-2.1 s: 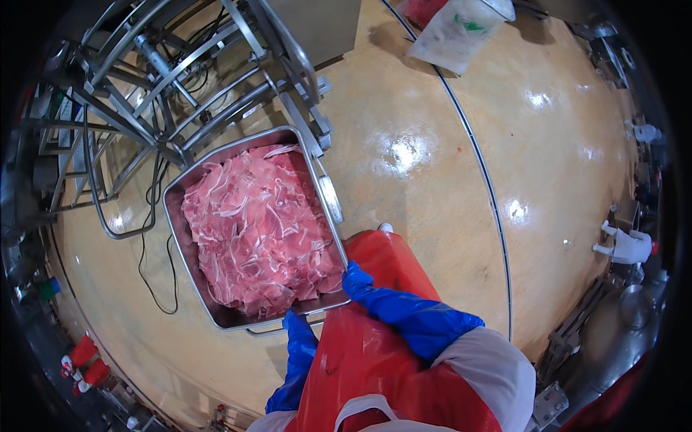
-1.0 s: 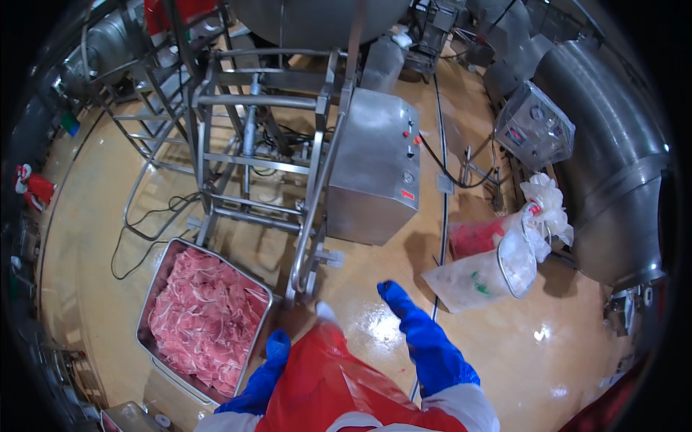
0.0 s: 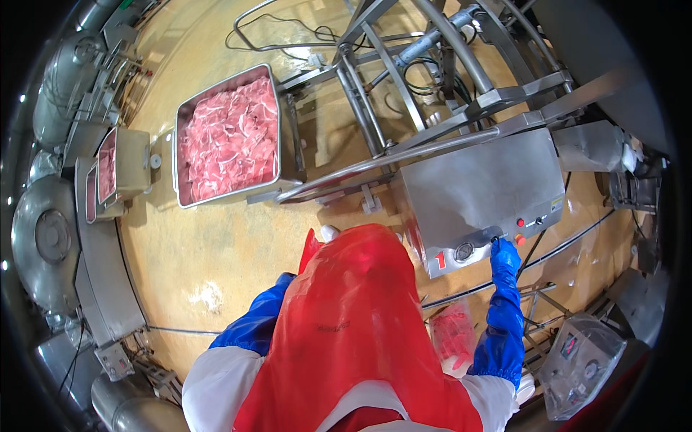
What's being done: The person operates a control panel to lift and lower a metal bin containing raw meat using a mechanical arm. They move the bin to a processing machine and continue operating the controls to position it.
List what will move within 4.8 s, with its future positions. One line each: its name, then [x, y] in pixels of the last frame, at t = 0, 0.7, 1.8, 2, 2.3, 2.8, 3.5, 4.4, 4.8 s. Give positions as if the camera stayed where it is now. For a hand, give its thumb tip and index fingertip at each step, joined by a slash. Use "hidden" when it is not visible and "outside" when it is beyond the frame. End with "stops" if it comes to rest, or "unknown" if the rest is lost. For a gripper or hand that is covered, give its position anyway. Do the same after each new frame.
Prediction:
left hand: [296, 273]/[296, 279] [308, 267]/[306, 273] [303, 296]/[305, 300] [301, 305]/[304, 310] [259, 319]/[264, 322] [202, 255]/[206, 258] [178, 144]/[176, 152] [177, 148]/[175, 154] [187, 155]/[188, 151]
right hand: [497, 240]/[499, 244] [503, 232]/[506, 236] [491, 216]/[498, 211] [401, 219]/[404, 214] [315, 175]/[316, 182] [359, 181]/[359, 182] [367, 213]/[370, 217] [334, 225]/[334, 229] [261, 222]/[265, 229]

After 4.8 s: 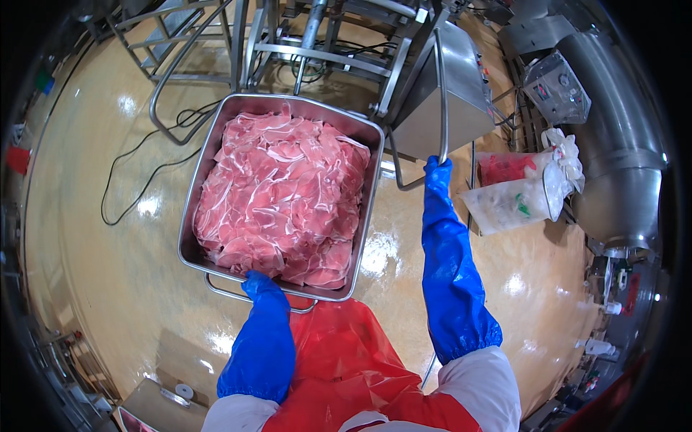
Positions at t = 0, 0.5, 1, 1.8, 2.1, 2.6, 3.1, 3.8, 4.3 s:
steel wheeled bin full of raw meat: [283, 197] [285, 195] [284, 193] [343, 152] stops
left hand: [257, 278]/[251, 276] [263, 271]/[257, 276] [254, 260]/[249, 271] [431, 150]/[414, 153] [432, 154]/[419, 153] [486, 98]/[480, 98] [486, 85]/[484, 92] [493, 68]/[485, 69] [492, 75]/[484, 77]
right hand: [430, 156]/[434, 158] [424, 199]/[429, 198] [416, 202]/[421, 199] [483, 213]/[478, 214] [502, 166]/[498, 167] [489, 63]/[489, 64] [474, 58]/[474, 58] stops

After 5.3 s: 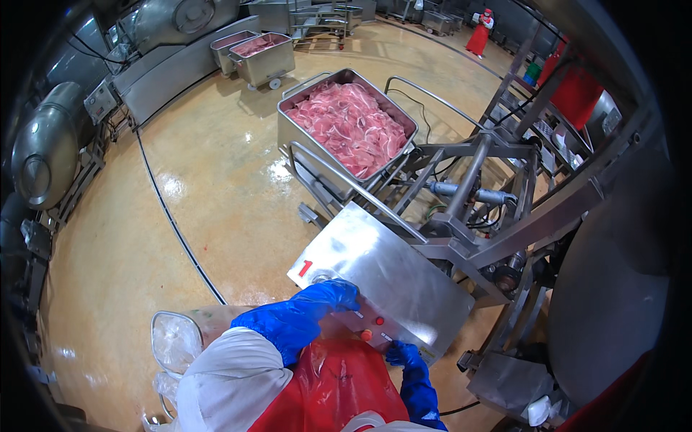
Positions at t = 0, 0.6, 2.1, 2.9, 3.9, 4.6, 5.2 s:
left hand: [363, 310]/[347, 310] [365, 311]/[353, 311] [373, 308]/[362, 309] [376, 311]/[367, 312] stops
right hand: [394, 341]/[389, 349] [397, 341]/[392, 349] [405, 335]/[400, 344] stops

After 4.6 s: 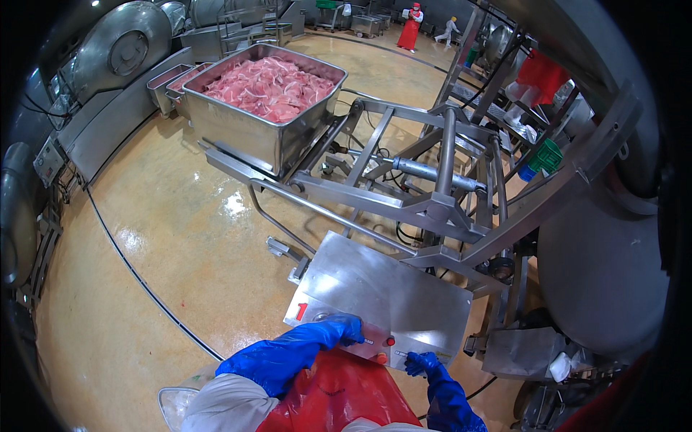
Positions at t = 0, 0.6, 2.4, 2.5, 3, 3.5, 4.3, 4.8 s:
left hand: [362, 341]/[353, 342] [362, 340]/[354, 341] [358, 347]/[351, 348] [359, 345]/[352, 347] [357, 342]/[349, 344] [354, 342]/[348, 343] [352, 345]/[346, 347] [353, 354]/[349, 350]
right hand: [410, 353]/[407, 363] [408, 353]/[405, 362] [399, 357]/[397, 366] [398, 357]/[396, 366] [396, 353]/[394, 362] [393, 353]/[391, 361] [389, 356]/[387, 364] [390, 364]/[388, 372]

